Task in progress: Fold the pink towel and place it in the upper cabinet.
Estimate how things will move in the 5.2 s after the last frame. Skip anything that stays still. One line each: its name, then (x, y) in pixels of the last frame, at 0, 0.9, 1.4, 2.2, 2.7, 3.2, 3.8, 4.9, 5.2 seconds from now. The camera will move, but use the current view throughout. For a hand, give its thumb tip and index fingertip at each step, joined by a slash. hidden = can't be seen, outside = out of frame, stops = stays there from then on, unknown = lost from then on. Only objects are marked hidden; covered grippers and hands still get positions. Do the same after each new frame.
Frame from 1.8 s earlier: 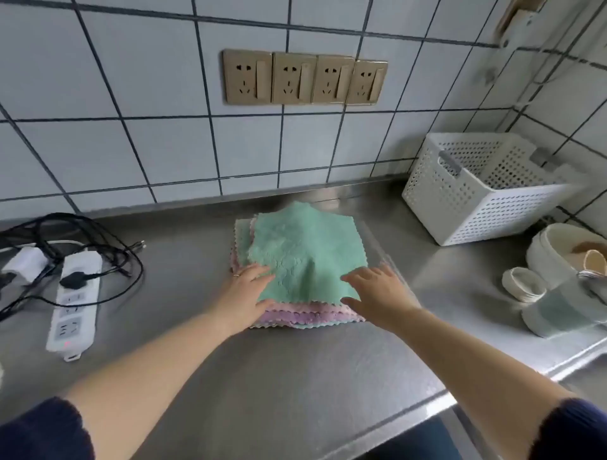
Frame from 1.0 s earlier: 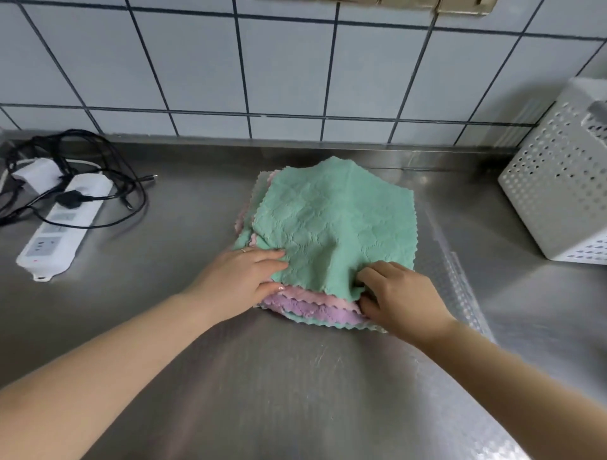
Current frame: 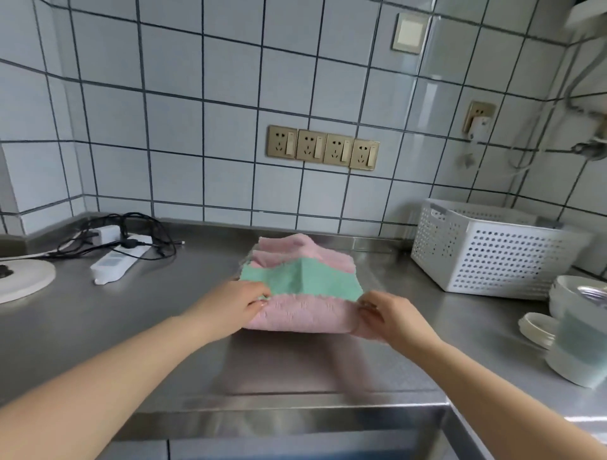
pink and green double-sided towel: (302, 302) (303, 325) (301, 324) (309, 327) (289, 355) (294, 356) (294, 356) (253, 347) (239, 356)
left hand: (264, 295)/(272, 292) (253, 292)/(254, 291) (249, 299)/(244, 299) (239, 297)/(232, 292) (226, 316)/(220, 316) (279, 357)/(278, 325) (276, 354)/(279, 329) (214, 340)/(232, 324) (181, 370)/(208, 346)
right hand: (362, 313)/(358, 307) (351, 294)/(346, 290) (345, 302)/(350, 300) (371, 296)/(373, 293) (350, 321)/(345, 317) (291, 355)/(286, 332) (346, 348)/(343, 331) (283, 322)/(281, 303) (269, 327)/(257, 314)

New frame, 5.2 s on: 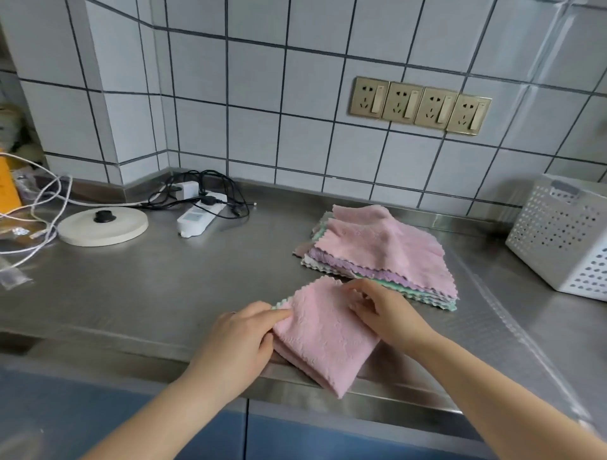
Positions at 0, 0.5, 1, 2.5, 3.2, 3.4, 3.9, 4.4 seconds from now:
pink and green double-sided towel: (324, 330) (326, 333) (316, 336) (364, 285) (374, 202) (346, 194) (205, 200) outside
left hand: (267, 335)/(293, 315) (265, 357)/(309, 345) (309, 314)/(327, 288) (336, 280)/(331, 257) (333, 196)/(327, 177) (303, 187)/(299, 169) (166, 183)/(191, 166) outside/(79, 185)
right hand: (353, 304)/(340, 288) (345, 305)/(329, 297) (320, 322)/(314, 300) (393, 282)/(393, 257) (409, 179)/(387, 186) (381, 171)/(364, 173) (223, 177)/(221, 192) outside/(16, 268)

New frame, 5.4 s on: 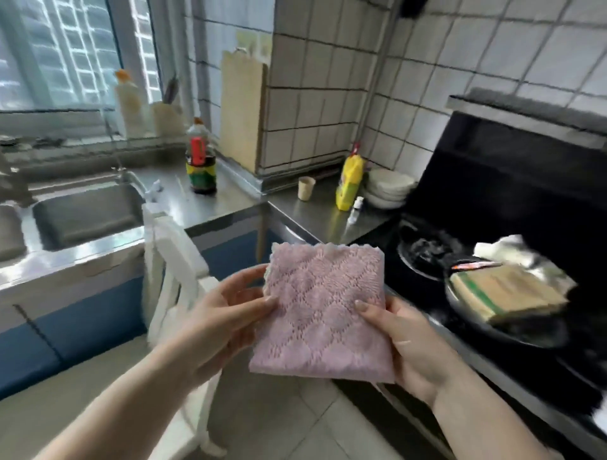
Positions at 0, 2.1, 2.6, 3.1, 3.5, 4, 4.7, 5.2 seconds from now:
pink and green double-sided towel: (323, 311) hidden outside outside outside outside outside outside
left hand: (276, 305)/(280, 271) outside outside outside outside outside outside outside

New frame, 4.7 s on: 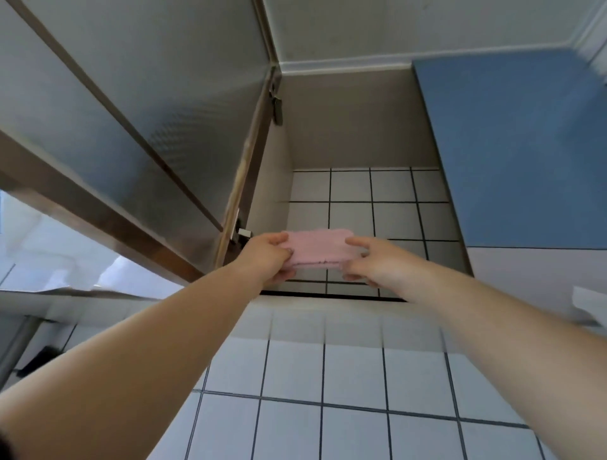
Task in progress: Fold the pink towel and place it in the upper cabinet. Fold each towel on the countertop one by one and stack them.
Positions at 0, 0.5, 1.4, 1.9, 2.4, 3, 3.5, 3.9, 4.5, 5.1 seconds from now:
pink and green double-sided towel: (319, 248) (319, 281) hidden hidden hidden hidden hidden hidden hidden hidden
left hand: (291, 249)/(290, 235) (301, 269)/(301, 261) (286, 279)/(273, 303) (281, 305)/(295, 314) outside unknown
right hand: (337, 268)/(341, 236) (339, 284)/(332, 277) (330, 287)/(325, 291) (324, 298)/(316, 281) outside/(185, 450) unknown

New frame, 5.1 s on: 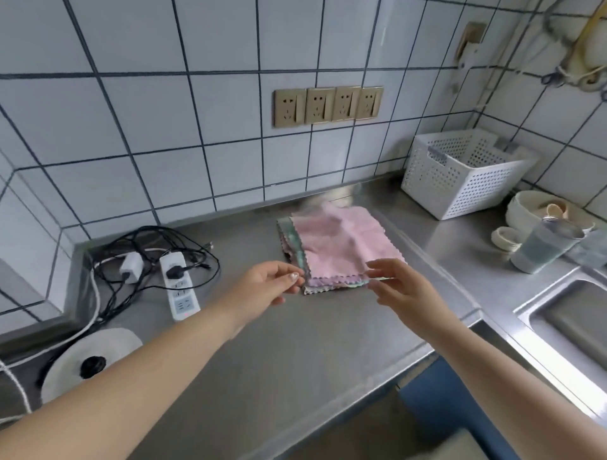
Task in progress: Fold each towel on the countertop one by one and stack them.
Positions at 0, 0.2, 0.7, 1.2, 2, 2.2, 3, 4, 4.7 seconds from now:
pink and green double-sided towel: (343, 242) (343, 242) (343, 242) (343, 242) (344, 222) (347, 225) (404, 280) (400, 318) (409, 320)
left hand: (295, 275)/(305, 275) (301, 264)/(309, 264) (337, 272)/(343, 253) (338, 273)/(346, 255) (332, 250)/(334, 240) (337, 251)/(338, 242) (361, 285)/(362, 280) (334, 309)/(328, 302) (365, 299)/(357, 279)
right hand: (368, 281)/(365, 265) (366, 268)/(363, 256) (374, 277)/(364, 256) (379, 285)/(358, 262) (369, 249)/(360, 243) (368, 243)/(362, 243) (423, 267)/(420, 265) (402, 269)/(406, 269) (378, 285)/(366, 271)

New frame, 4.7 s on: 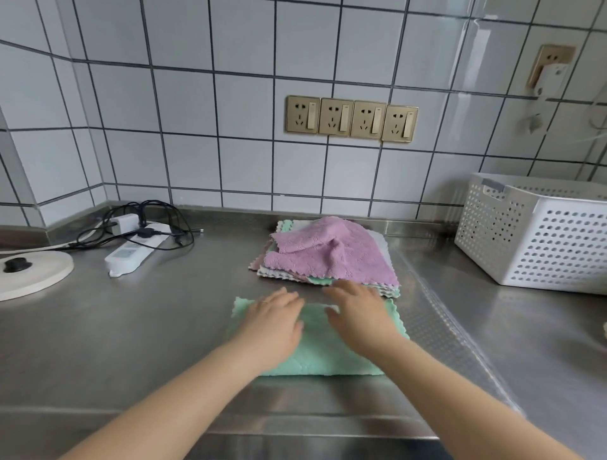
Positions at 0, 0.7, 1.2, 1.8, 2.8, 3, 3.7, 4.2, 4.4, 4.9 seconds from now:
pink and green double-sided towel: (318, 340) (318, 340) (318, 340) (312, 335) (265, 353) (261, 356) (261, 356) (261, 356) (256, 355) (179, 311)
left hand: (300, 315)/(303, 289) (295, 331)/(288, 304) (441, 414)/(418, 364) (281, 312)/(295, 304) (227, 387)/(242, 358) (257, 381)/(294, 343) (269, 384)/(264, 323) (239, 373)/(240, 327) (217, 376)/(232, 350) (151, 340)/(158, 331)
right hand: (328, 305)/(321, 283) (378, 328)/(382, 307) (445, 338)/(431, 316) (355, 305)/(350, 289) (304, 318)/(302, 301) (302, 321)/(298, 303) (262, 362)/(263, 328) (274, 402)/(285, 364) (267, 424)/(273, 395) (222, 326)/(205, 313)

